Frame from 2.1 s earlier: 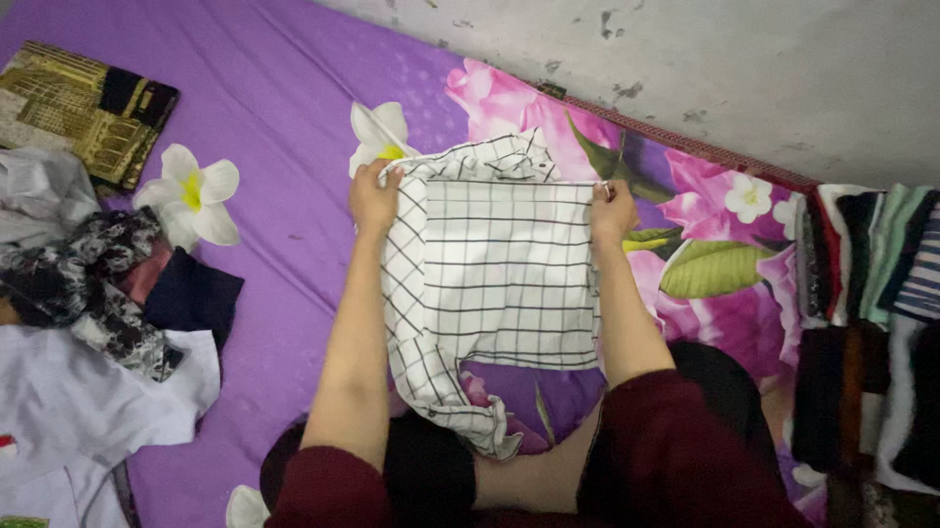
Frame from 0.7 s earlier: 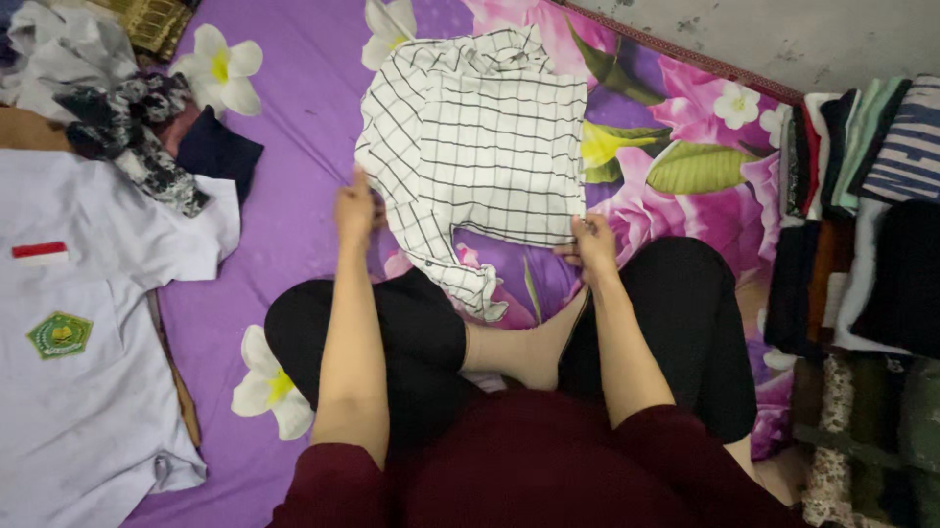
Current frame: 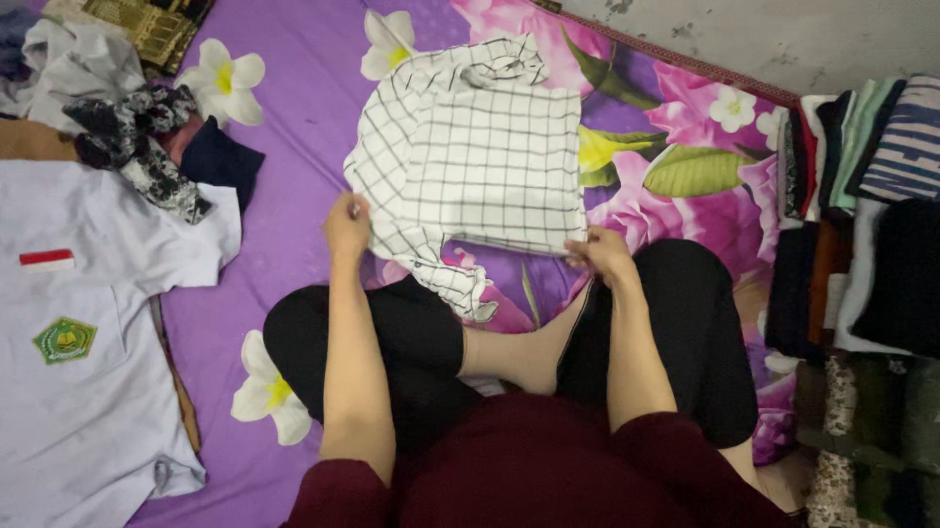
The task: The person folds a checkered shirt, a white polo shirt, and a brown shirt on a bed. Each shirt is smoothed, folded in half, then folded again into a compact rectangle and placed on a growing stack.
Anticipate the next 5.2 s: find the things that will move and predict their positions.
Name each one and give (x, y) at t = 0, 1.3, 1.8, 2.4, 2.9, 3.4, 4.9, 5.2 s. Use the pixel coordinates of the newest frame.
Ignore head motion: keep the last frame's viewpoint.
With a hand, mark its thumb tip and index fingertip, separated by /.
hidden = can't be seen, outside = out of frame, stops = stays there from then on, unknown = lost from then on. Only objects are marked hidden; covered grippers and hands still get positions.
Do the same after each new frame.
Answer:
left hand: (363, 211)/(361, 206) (449, 144)/(450, 116) (404, 83)/(396, 64) (395, 52)/(391, 47) (457, 121)/(450, 92) (402, 126)/(392, 98) (420, 283)/(430, 260) (427, 274)/(430, 255)
right hand: (567, 245)/(573, 245) (460, 165)/(458, 140) (568, 127)/(581, 109) (566, 99)/(571, 96) (482, 129)/(488, 103) (510, 142)/(524, 113) (563, 259)/(557, 259) (573, 240)/(571, 229)

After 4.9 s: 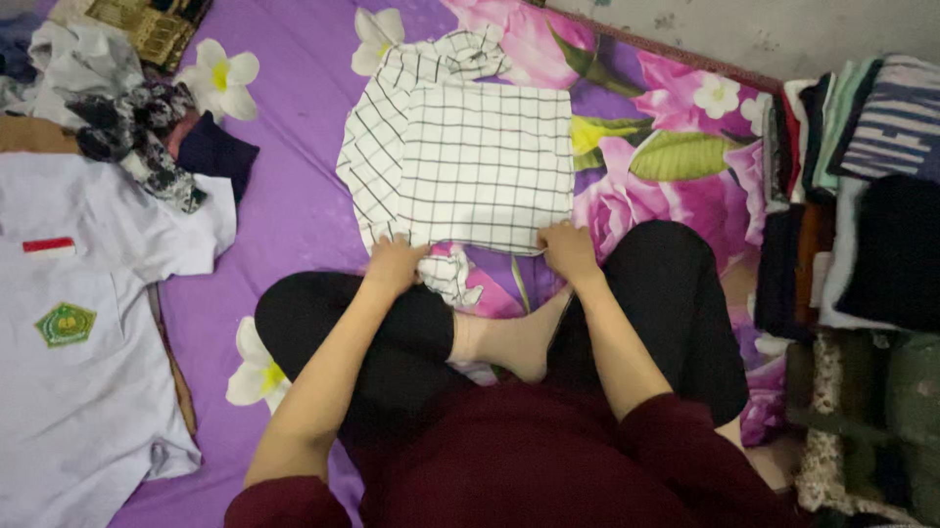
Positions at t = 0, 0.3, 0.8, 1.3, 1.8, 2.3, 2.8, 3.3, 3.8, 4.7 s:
white checkered shirt: (463, 161) (467, 161) (462, 136) (466, 126) (460, 137) (456, 138) (459, 143) (460, 145) (455, 137) (450, 144)
left hand: (414, 271)/(423, 249) (417, 259)/(420, 242) (365, 122)/(374, 145) (378, 142)/(370, 147) (375, 159)/(367, 163) (375, 146)/(364, 155) (372, 156)/(361, 158) (416, 195)/(402, 156) (414, 161)/(410, 156) (427, 158)/(429, 157)
right hand: (551, 246)/(545, 246) (558, 227)/(556, 216) (554, 158)/(565, 167) (565, 151)/(573, 158) (559, 159)/(568, 148) (413, 191)/(426, 187) (436, 208)/(443, 202) (507, 181)/(508, 156) (490, 101)/(495, 91) (446, 134)/(459, 101)

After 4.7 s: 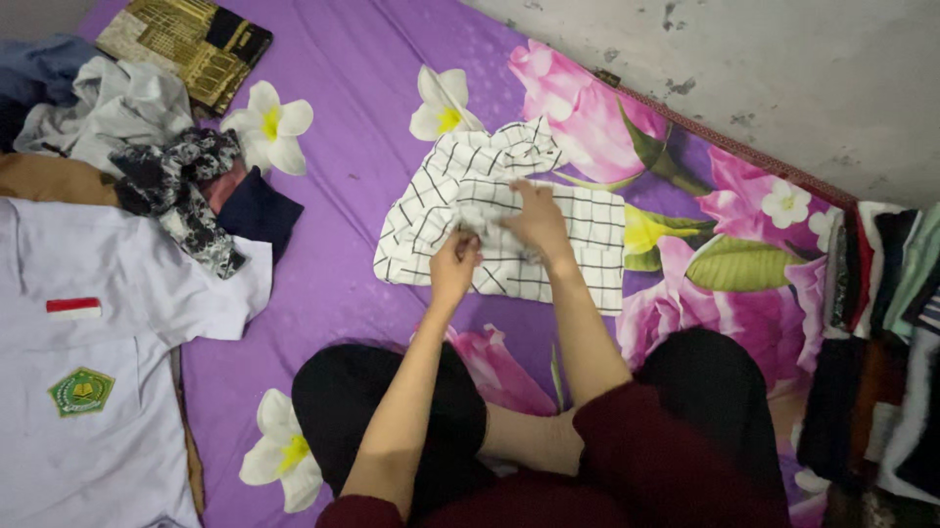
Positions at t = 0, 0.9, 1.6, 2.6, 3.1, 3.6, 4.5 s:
left hand: (473, 242)/(474, 239) (424, 241)/(436, 242) (430, 254)/(435, 247) (426, 247)/(435, 244) (426, 242)/(431, 240) (403, 262)/(395, 289) (433, 248)/(430, 216)
right hand: (497, 221)/(515, 187) (611, 259)/(616, 255) (570, 272)/(565, 256) (577, 272)/(578, 268) (575, 241)/(578, 252) (578, 254)/(589, 249) (563, 263)/(577, 234)

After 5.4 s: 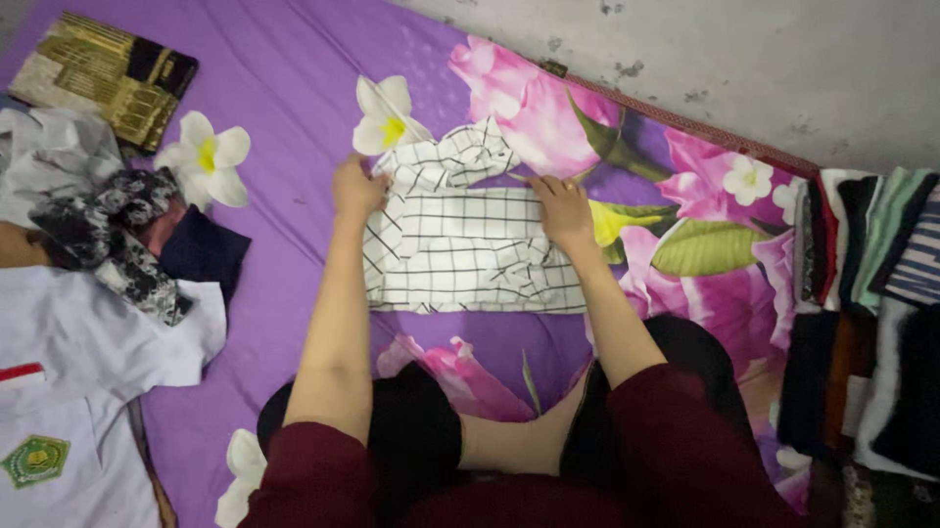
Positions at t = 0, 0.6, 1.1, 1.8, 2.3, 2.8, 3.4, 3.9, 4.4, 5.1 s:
white checkered shirt: (467, 246) (454, 263) (458, 270) (461, 274) (448, 282) (445, 275) (458, 277) (487, 284) (485, 293) (501, 270)
left hand: (386, 176)/(367, 162) (360, 206)/(356, 200) (340, 245)/(353, 244) (360, 240)/(354, 218) (369, 226)/(373, 205) (384, 252)/(373, 222) (367, 252)/(337, 242) (381, 267)/(358, 248) (455, 260)/(459, 237) (400, 251)/(394, 216)
right hand: (542, 208)/(531, 180) (571, 237)/(558, 223) (570, 248)/(549, 232) (431, 222)/(444, 207) (416, 340)/(402, 325) (529, 276)/(539, 248) (555, 252)/(571, 256) (597, 249)/(621, 242) (514, 262)/(512, 248) (585, 251)/(594, 234)

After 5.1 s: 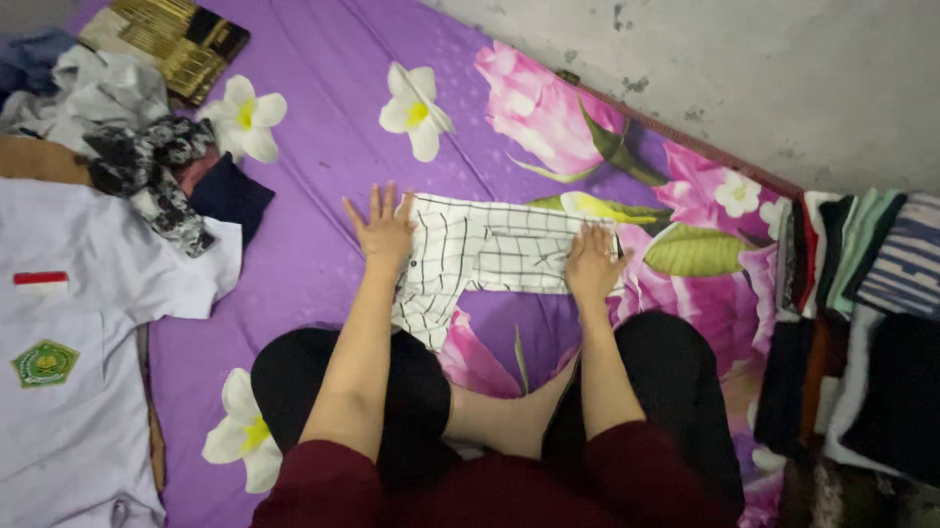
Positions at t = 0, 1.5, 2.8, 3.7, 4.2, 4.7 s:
left hand: (409, 223)/(407, 192) (436, 277)/(444, 258) (429, 230)/(427, 221) (492, 246)/(487, 223) (435, 226)/(425, 197) (455, 236)/(446, 207)
right hand: (577, 237)/(586, 225) (433, 356)/(424, 347) (569, 247)/(557, 248) (493, 244)/(494, 218) (585, 242)/(594, 224) (518, 250)/(525, 223)

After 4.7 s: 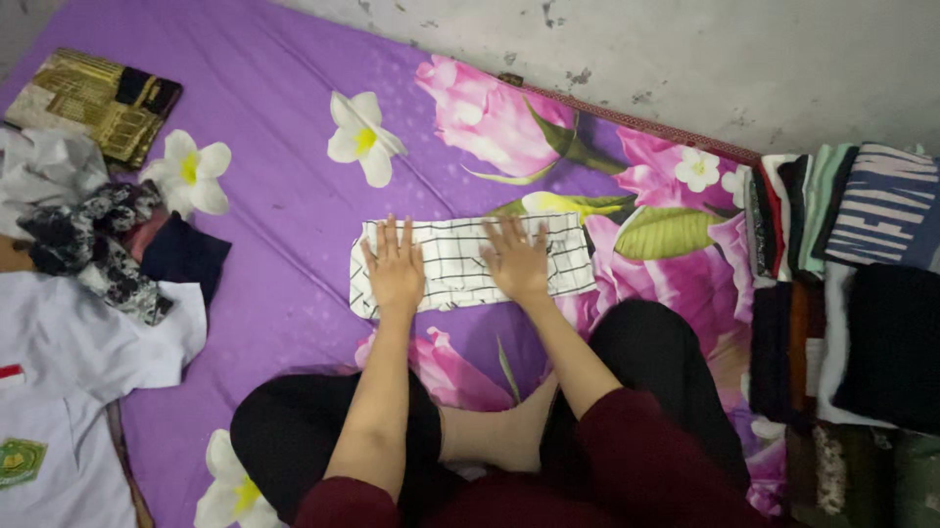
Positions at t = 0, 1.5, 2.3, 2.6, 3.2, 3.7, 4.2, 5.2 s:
white checkered shirt: (470, 263) (418, 253) (471, 253) (456, 251) (419, 253) (418, 261) stops
left hand: (417, 243)/(404, 215) (403, 236)/(409, 235) (481, 262)/(469, 226) (486, 270)/(470, 232) (427, 271)/(414, 244) (375, 268)/(364, 251) (355, 223)/(341, 204) (424, 257)/(405, 225)
right hand: (485, 249)/(488, 220) (420, 249)/(418, 230) (542, 249)/(530, 236) (499, 252)/(502, 235) (411, 282)/(419, 231) (414, 289)/(405, 255) (410, 302)/(402, 268) (467, 205)/(468, 196)

